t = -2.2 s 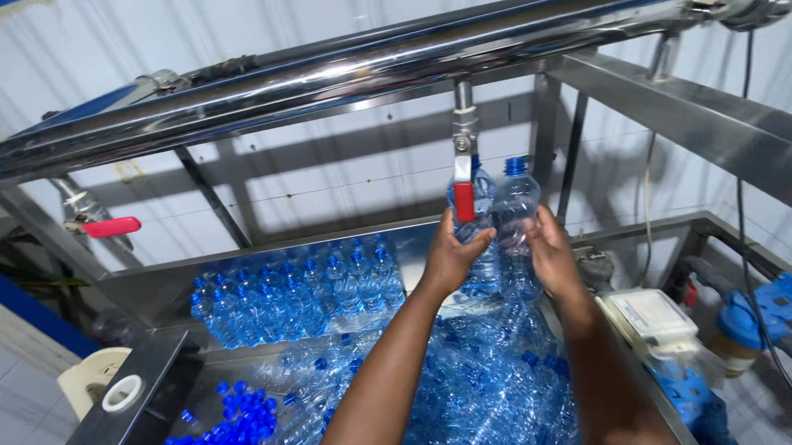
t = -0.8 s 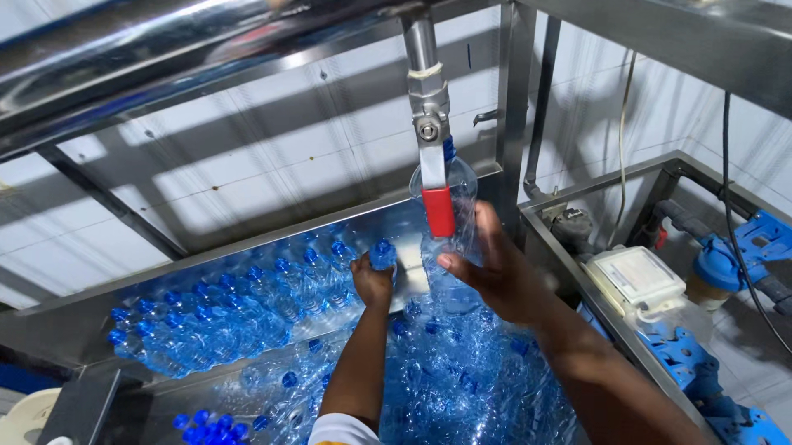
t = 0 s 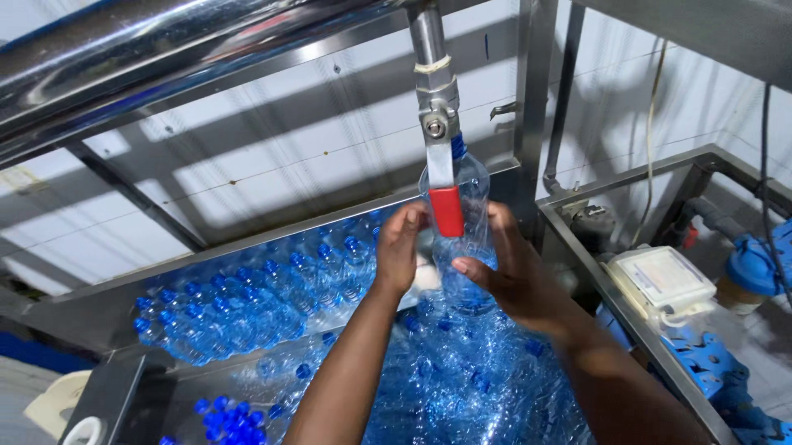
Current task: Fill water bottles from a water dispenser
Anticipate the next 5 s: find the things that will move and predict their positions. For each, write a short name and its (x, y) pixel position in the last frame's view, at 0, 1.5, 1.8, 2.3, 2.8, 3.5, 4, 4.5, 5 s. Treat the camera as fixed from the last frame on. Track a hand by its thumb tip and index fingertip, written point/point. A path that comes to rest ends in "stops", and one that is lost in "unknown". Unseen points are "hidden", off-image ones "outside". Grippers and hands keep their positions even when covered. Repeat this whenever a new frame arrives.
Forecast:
clear blue plastic bottle: (460, 229) (465, 221) (466, 235) (465, 245) (461, 235) (459, 241) (461, 239) (462, 241) (470, 236)
clear blue plastic bottle: hidden (516, 186) (542, 251) (406, 246) (393, 277) (350, 308) (363, 306) (390, 293) (399, 261)
left hand: (417, 207)/(435, 208) (499, 230)/(463, 190) (488, 231)/(460, 190) (382, 219)/(427, 188) (446, 291)/(428, 272) (393, 311)/(375, 297) (382, 305)/(385, 294) (405, 300)/(400, 282) (419, 276)/(379, 246)
right hand: (450, 261)/(458, 204) (521, 197)/(524, 188) (575, 353)/(508, 260) (445, 320)/(462, 257) (443, 239)/(473, 197) (417, 238)/(445, 204) (420, 237)/(447, 207) (417, 242)/(450, 203) (450, 235)/(448, 184)

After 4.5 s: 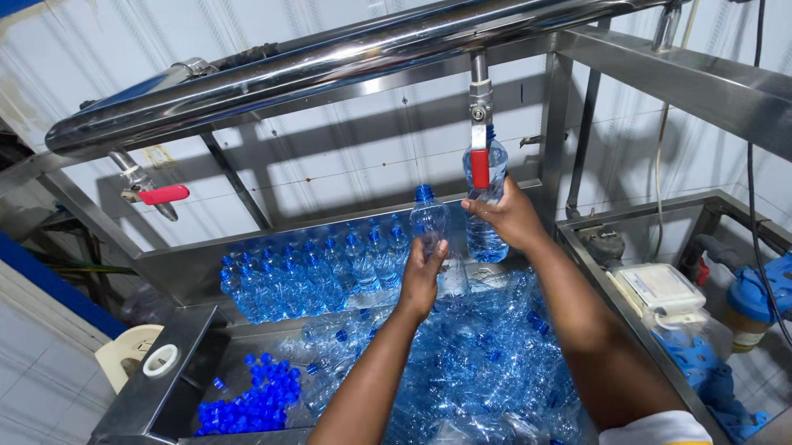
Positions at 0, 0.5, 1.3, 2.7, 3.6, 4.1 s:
clear blue plastic bottle: (486, 200) (492, 199) hidden hidden (442, 238) (442, 238)
clear blue plastic bottle: (432, 241) (441, 219) (494, 191) (485, 197) (497, 192) (489, 199)
left hand: (443, 243)/(439, 238) (455, 227)/(427, 211) (512, 194)/(490, 175) (488, 214)/(475, 187) (497, 211)/(483, 186) (485, 216)/(470, 190)
right hand: (456, 202)/(480, 186) (479, 203)/(480, 172) (490, 190)/(490, 187) (511, 271)/(509, 260) (479, 255)/(484, 232) (545, 261)/(546, 223)

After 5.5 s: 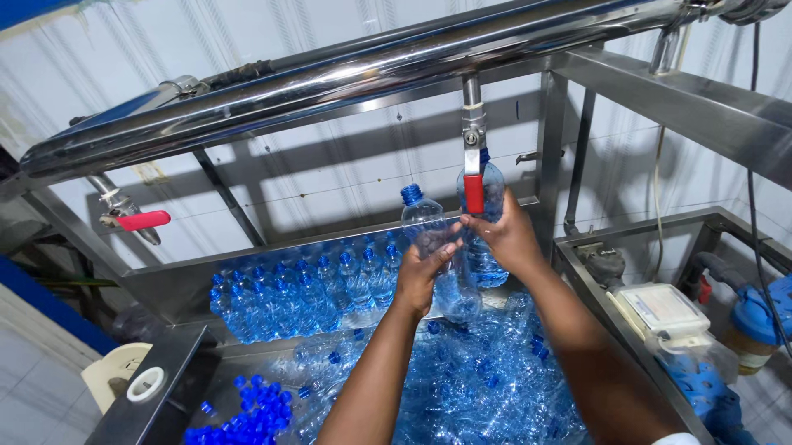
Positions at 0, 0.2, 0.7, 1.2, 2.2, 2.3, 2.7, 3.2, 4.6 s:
clear blue plastic bottle: (484, 222) (483, 220) (482, 220) (482, 223) (520, 236) (523, 249) (537, 293) hidden hidden
clear blue plastic bottle: (436, 251) (426, 257) (432, 263) (439, 257) (487, 221) (488, 222) (488, 213) (487, 209) (489, 220)
left hand: (456, 247)/(453, 230) (450, 255)/(434, 243) (451, 255)/(433, 249) (455, 255)/(422, 234) (508, 211)/(477, 193) (514, 216)/(477, 198) (509, 220)/(476, 197) (511, 218)/(479, 197) (399, 242)/(464, 205)
right hand: (454, 219)/(478, 193) (459, 216)/(480, 191) (453, 215)/(477, 191) (458, 218)/(485, 189) (503, 236)/(516, 217) (504, 230)/(507, 229) (473, 263)/(477, 262) (512, 290)/(518, 289) (533, 297)/(560, 275)

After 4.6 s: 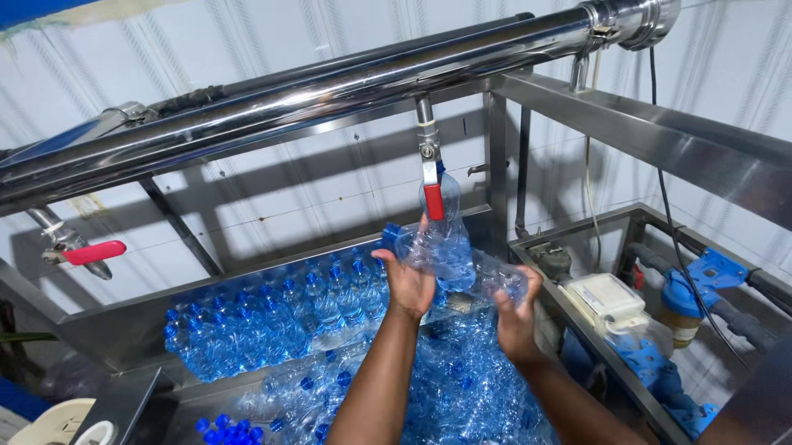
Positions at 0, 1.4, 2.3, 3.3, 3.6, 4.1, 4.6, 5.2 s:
clear blue plastic bottle: (445, 229) (444, 230) (441, 231) (438, 232) (444, 232) (471, 236) (477, 250) hidden
clear blue plastic bottle: (455, 263) (388, 278) (395, 267) (403, 267) (405, 264) (419, 255) (447, 232) (447, 226)
left hand: (365, 257)/(422, 217) (419, 282)/(398, 277) (421, 275)/(389, 260) (428, 274)/(392, 259) (426, 270)/(386, 253) (434, 265)/(398, 242) (462, 231)/(436, 209) (457, 238)/(436, 214)
right hand: (491, 295)/(513, 273) (419, 227)/(439, 205) (417, 235)/(429, 211) (421, 234)/(429, 200) (421, 236)/(428, 202) (443, 256)/(461, 221) (462, 254)/(467, 244) (446, 236)/(443, 226)

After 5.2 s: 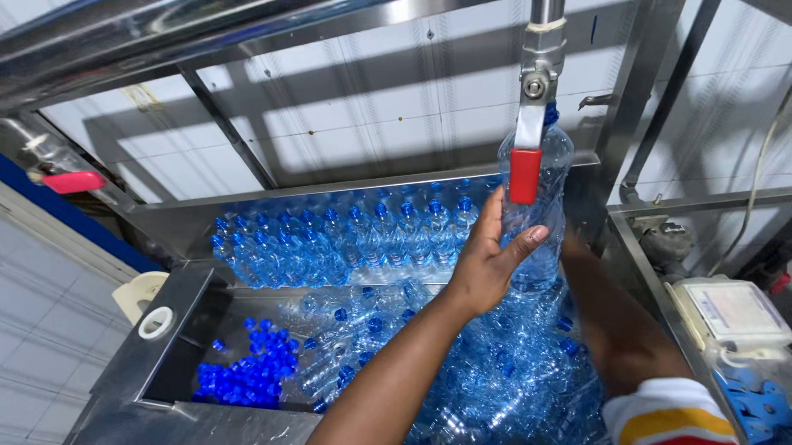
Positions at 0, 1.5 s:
left hand: (547, 228)/(523, 179) (398, 319)/(389, 268)
right hand: (528, 195)/(526, 179) (506, 226)/(531, 192)

